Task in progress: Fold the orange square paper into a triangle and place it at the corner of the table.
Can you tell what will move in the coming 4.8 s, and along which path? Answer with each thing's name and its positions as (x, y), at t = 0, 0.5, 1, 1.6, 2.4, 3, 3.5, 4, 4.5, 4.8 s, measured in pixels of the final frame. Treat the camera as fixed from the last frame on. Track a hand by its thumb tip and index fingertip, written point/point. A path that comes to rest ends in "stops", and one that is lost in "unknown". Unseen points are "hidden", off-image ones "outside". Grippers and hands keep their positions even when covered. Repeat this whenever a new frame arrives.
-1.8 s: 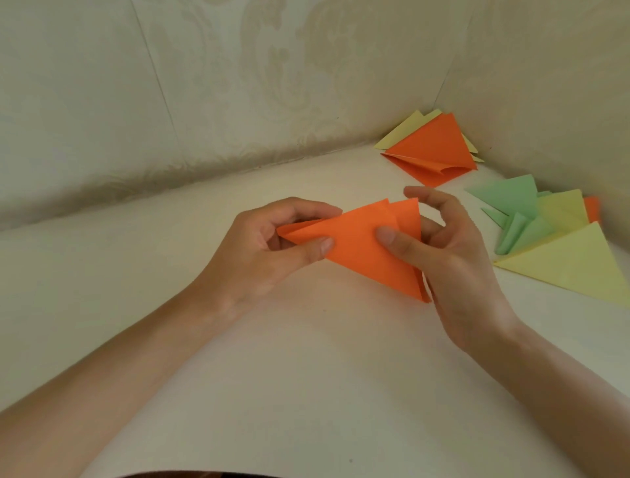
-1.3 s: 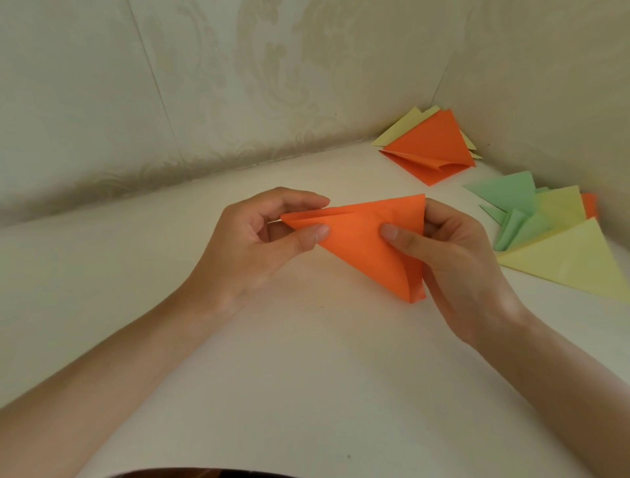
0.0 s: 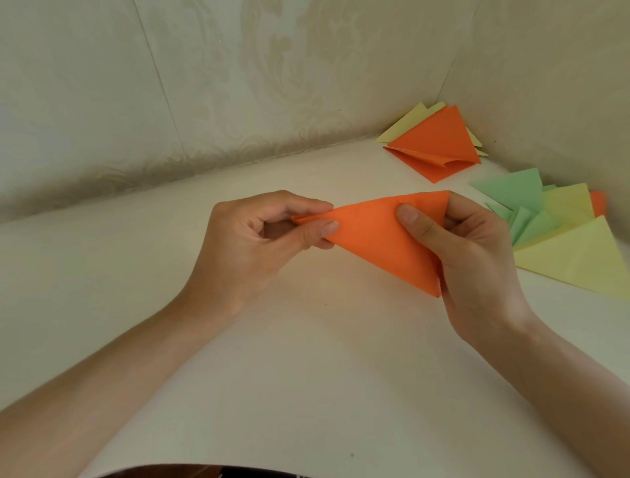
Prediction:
orange paper sheet: (389, 234) (389, 234) (400, 230) (376, 274) (390, 277) (390, 270) (403, 287) (387, 272) (377, 280) (392, 274)
left hand: (336, 228)/(339, 203) (333, 224)/(334, 208) (318, 209)/(319, 203) (353, 246)/(370, 213) (363, 291)/(364, 271) (347, 296)/(356, 279) (345, 297)/(354, 277) (358, 310)/(362, 291) (307, 272)/(305, 273) (355, 302)/(358, 300)
right hand: (393, 210)/(399, 221) (401, 211)/(398, 219) (407, 205)/(406, 211) (365, 237)/(370, 252) (386, 245)/(395, 259) (411, 310)/(369, 290) (505, 345)/(455, 334) (423, 304)/(386, 291) (421, 305)/(386, 294) (425, 308)/(382, 295)

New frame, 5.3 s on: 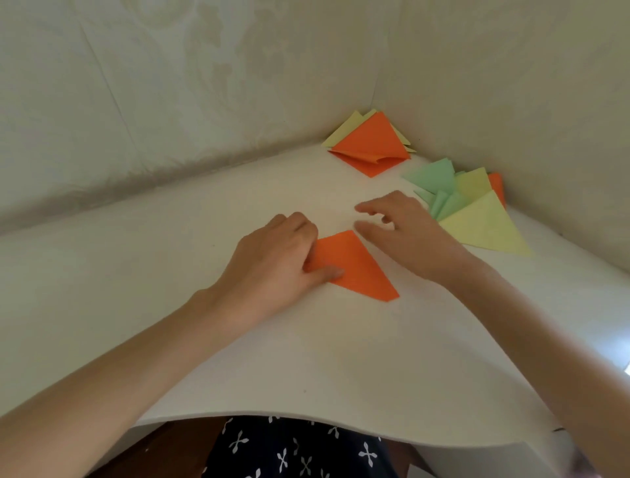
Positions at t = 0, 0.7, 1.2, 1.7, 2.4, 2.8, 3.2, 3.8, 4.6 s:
orange paper sheet: (349, 264) (346, 252) (349, 252) (347, 214) (324, 202) (313, 219) stops
left hand: (342, 259)/(310, 252) (338, 251)/(321, 221) (335, 234)/(340, 214) (342, 230)/(328, 219) (307, 229)/(308, 223) (287, 271)/(311, 267) (278, 270)/(305, 268) (277, 269)/(305, 265) (276, 270)/(309, 270)
right hand: (359, 220)/(350, 203) (341, 229)/(348, 198) (344, 219)/(346, 203) (370, 205)/(379, 205) (318, 257)/(317, 245) (320, 260)/(316, 262) (321, 263)/(326, 261) (319, 259)/(322, 262) (324, 250)/(320, 242)

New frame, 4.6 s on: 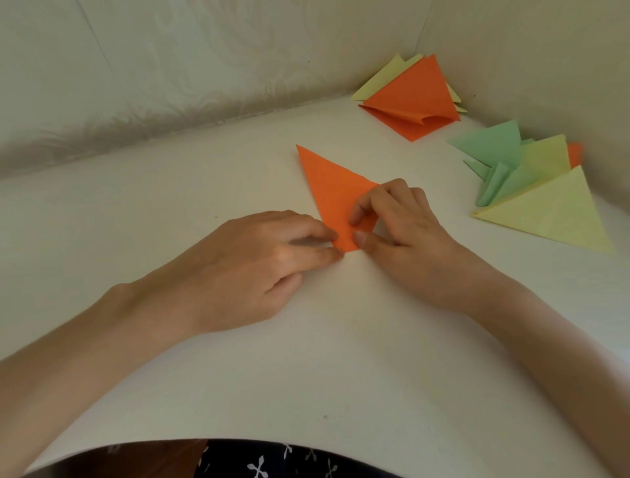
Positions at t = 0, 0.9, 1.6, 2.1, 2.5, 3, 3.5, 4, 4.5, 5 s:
orange paper sheet: (338, 194) (357, 223) (350, 222) (349, 219) (352, 217) (349, 218) (349, 217) (340, 221) (345, 224) (329, 227)
left hand: (294, 255)/(334, 255) (328, 257)/(316, 255) (317, 249)/(306, 253) (309, 236)/(298, 252) (312, 230)/(289, 249) (303, 237)/(299, 236) (288, 254)/(320, 253) (287, 264)/(311, 264) (266, 268)/(305, 271) (255, 196)/(279, 200)
right hand: (353, 231)/(349, 220) (354, 271)/(338, 238) (358, 255)/(358, 253) (349, 226)/(367, 240) (342, 225)/(385, 237) (353, 220)/(376, 221) (352, 216)/(351, 193) (350, 222)/(340, 208) (384, 222)/(341, 209) (346, 245)/(345, 239)

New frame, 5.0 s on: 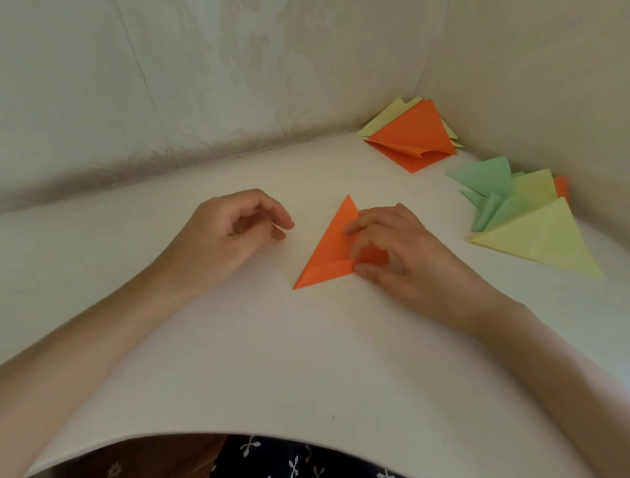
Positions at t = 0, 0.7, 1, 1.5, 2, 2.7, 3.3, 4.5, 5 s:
orange paper sheet: (337, 248) (343, 211) (330, 194) (346, 190) (353, 189) (354, 196) (358, 186) (398, 163) (484, 123)
folded orange paper triangle: (414, 135) (414, 135) (414, 135) (414, 135) (414, 135) (414, 135) (414, 135) (414, 135) (411, 154)
left hand: (272, 220)/(293, 224) (324, 263)/(317, 233) (294, 212)/(308, 214) (316, 217)/(328, 219) (319, 245)/(335, 235) (302, 220)/(301, 214) (304, 221)/(308, 201) (358, 126)/(368, 147) (396, 164)/(392, 146)
right hand: (352, 265)/(351, 259) (360, 231)/(361, 242) (359, 231)/(361, 235) (360, 220)/(383, 234) (358, 225)/(387, 214) (370, 220)/(362, 218) (402, 184)/(359, 216) (420, 179)/(425, 183) (509, 142)/(500, 140)

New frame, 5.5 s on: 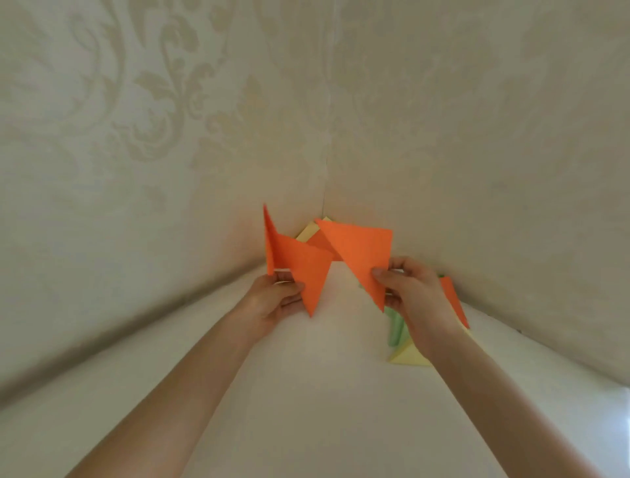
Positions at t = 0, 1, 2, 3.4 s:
orange paper sheet: (364, 251) (335, 264) (322, 250) (326, 258)
folded orange paper triangle: (297, 264) (269, 289) hidden hidden
folded yellow paper triangle: (409, 355) (409, 355) (409, 355) (408, 301)
left hand: (304, 289)/(300, 279) (263, 291)/(246, 281) (314, 266)/(316, 253) (374, 296)/(362, 279)
right hand: (372, 272)/(373, 268) (353, 274)/(355, 261) (341, 254)/(331, 237) (424, 313)/(439, 309)

